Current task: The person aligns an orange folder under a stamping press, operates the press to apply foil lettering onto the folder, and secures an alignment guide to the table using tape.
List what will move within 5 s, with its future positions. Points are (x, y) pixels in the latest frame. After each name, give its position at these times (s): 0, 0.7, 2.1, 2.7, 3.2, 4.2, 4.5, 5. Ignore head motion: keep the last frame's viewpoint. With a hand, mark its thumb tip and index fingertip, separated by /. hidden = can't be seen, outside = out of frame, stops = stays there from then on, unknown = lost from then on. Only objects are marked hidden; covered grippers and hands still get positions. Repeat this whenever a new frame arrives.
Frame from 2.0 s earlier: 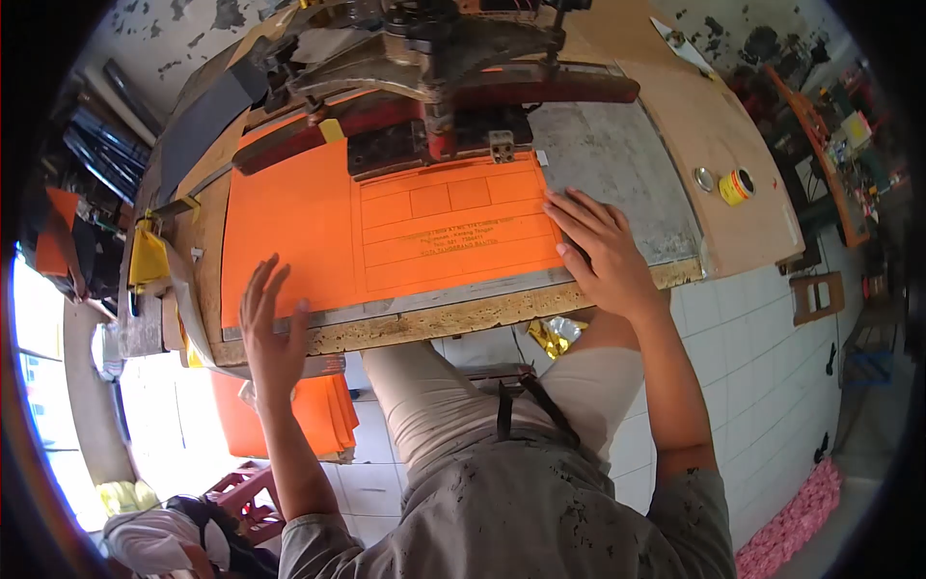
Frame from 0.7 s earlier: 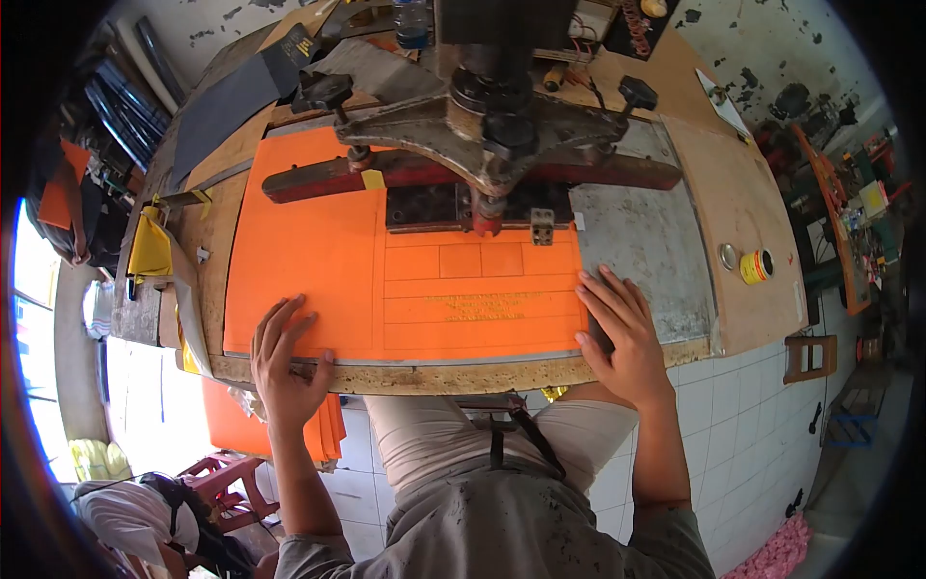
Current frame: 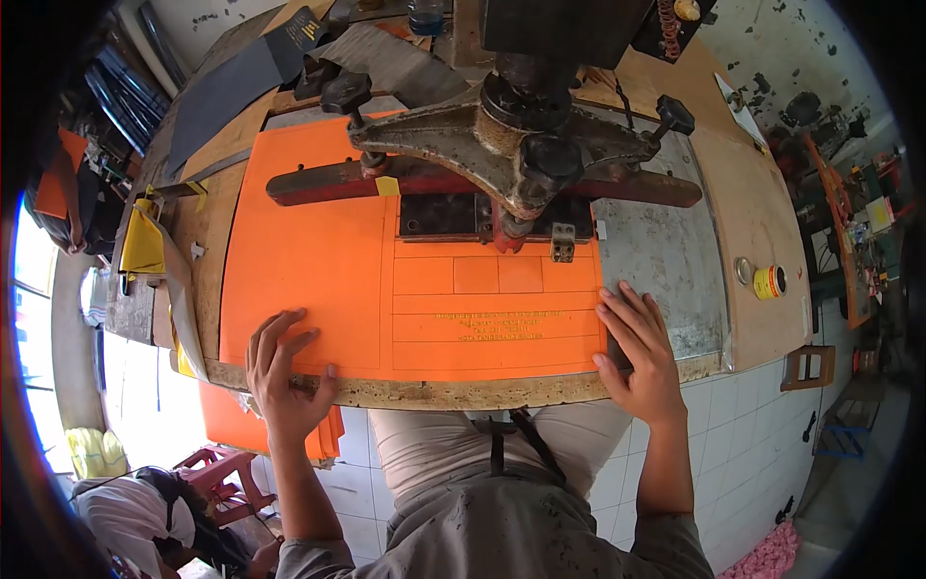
orange folder with gold lettering: (402, 258) (413, 254) (442, 260) (429, 265) (423, 266) (409, 266) stops
left hand: (326, 367)/(311, 339) (326, 361)/(307, 332) (328, 353)/(310, 319) stops

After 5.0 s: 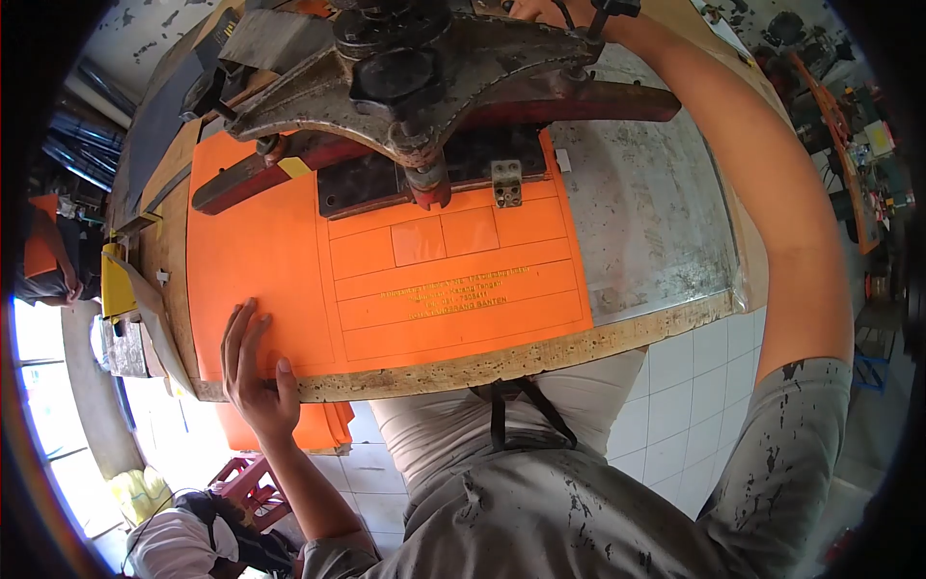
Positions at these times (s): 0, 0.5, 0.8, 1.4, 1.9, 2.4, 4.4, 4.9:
orange folder with gold lettering: (347, 237) (347, 241) (344, 240) (323, 237) (323, 232) (323, 230) (427, 211) (330, 222)
left hand: (280, 353)/(265, 318) (280, 351)/(265, 318) (283, 357)/(264, 323) (291, 357)/(260, 313) (294, 358)/(259, 315) (293, 362)/(259, 316) (241, 371)/(224, 338) (237, 354)/(213, 321)
right hand: (516, 33)/(504, 23) (513, 37)/(502, 36) (592, 17)/(582, 8) (567, 309)/(568, 249) (567, 312)/(563, 252) (565, 315)/(564, 254) (611, 353)/(640, 293) (561, 317)/(574, 240)

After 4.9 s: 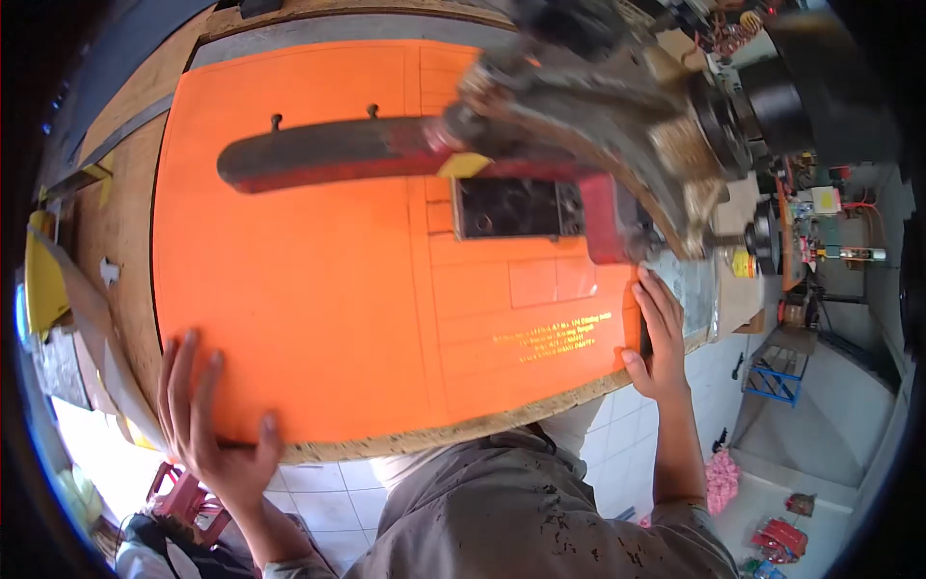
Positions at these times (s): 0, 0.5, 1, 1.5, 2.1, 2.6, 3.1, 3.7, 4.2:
orange folder with gold lettering: (420, 232) (434, 245) (434, 244) (434, 243) (453, 269) (470, 268) (474, 261) (475, 268) (452, 259)

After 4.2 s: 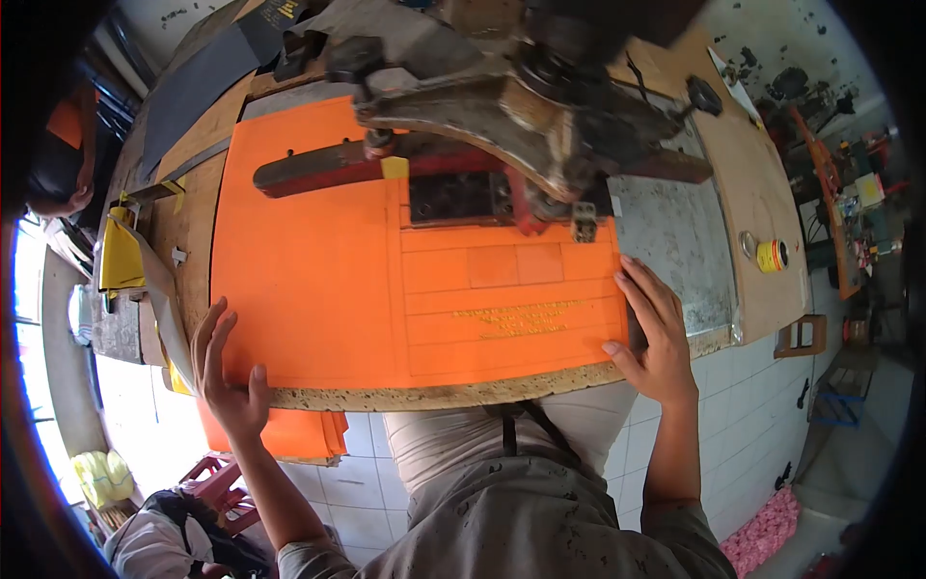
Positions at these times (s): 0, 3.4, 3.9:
orange folder with gold lettering: (405, 239) (474, 264) (428, 219)
left hand: (260, 359)/(230, 313) (254, 367)/(235, 335) (253, 361)/(232, 320)
right hand: (603, 341)/(623, 273) (642, 401)/(666, 359) (623, 371)/(647, 315)

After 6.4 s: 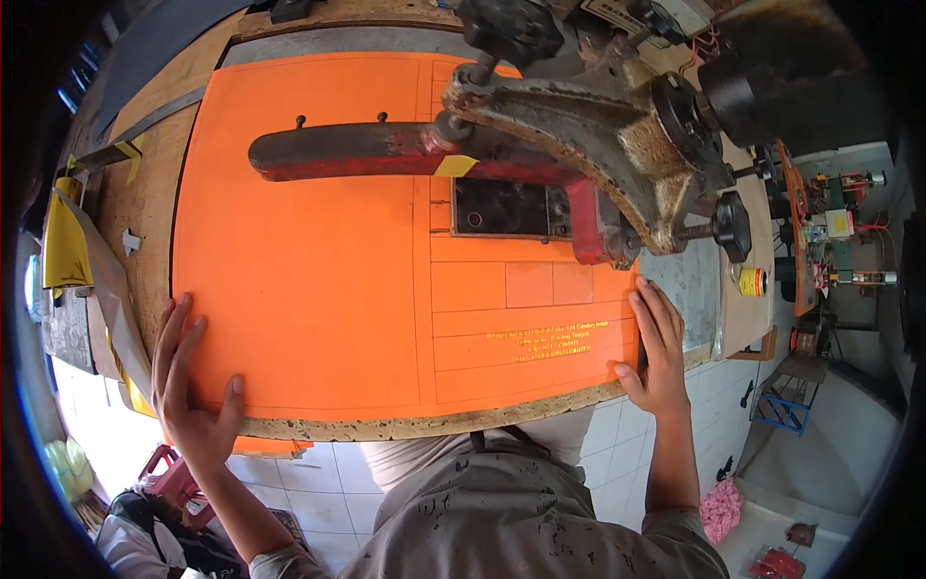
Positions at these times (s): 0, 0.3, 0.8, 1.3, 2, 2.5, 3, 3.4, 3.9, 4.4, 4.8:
orange folder with gold lettering: (427, 232) (425, 228) (425, 221) (424, 215) (456, 231) (471, 258) (476, 264) (437, 213) (443, 253) (484, 281) (476, 264)
left hand: (230, 375)/(199, 321) (229, 375)/(198, 323) (229, 378)/(197, 322) (232, 377)/(199, 325) (237, 376)/(205, 331) (241, 390)/(205, 347) (242, 395)/(207, 353) (238, 381)/(201, 326) (216, 373)/(197, 326) (216, 369)/(192, 317) (220, 368)/(196, 315)

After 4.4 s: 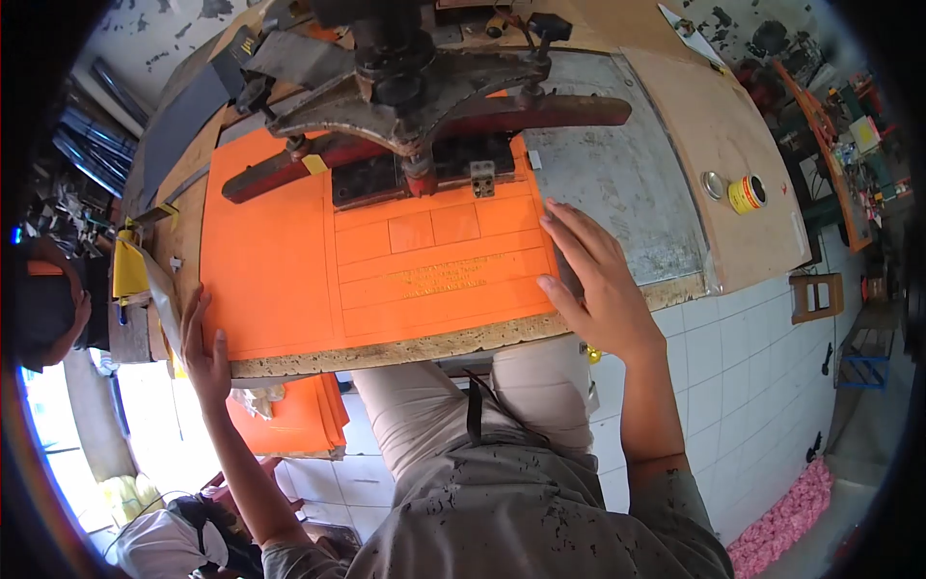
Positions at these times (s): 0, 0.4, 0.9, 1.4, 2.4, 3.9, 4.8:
orange folder with gold lettering: (354, 232) (354, 225) (367, 217) (379, 197) (375, 196) (347, 230) (336, 230)
right hand: (545, 282)/(552, 220) (544, 222)/(537, 174) (548, 234)/(543, 184) (546, 251)/(539, 187) (545, 248)/(536, 190) (560, 277)/(546, 230) (556, 275)/(544, 231)

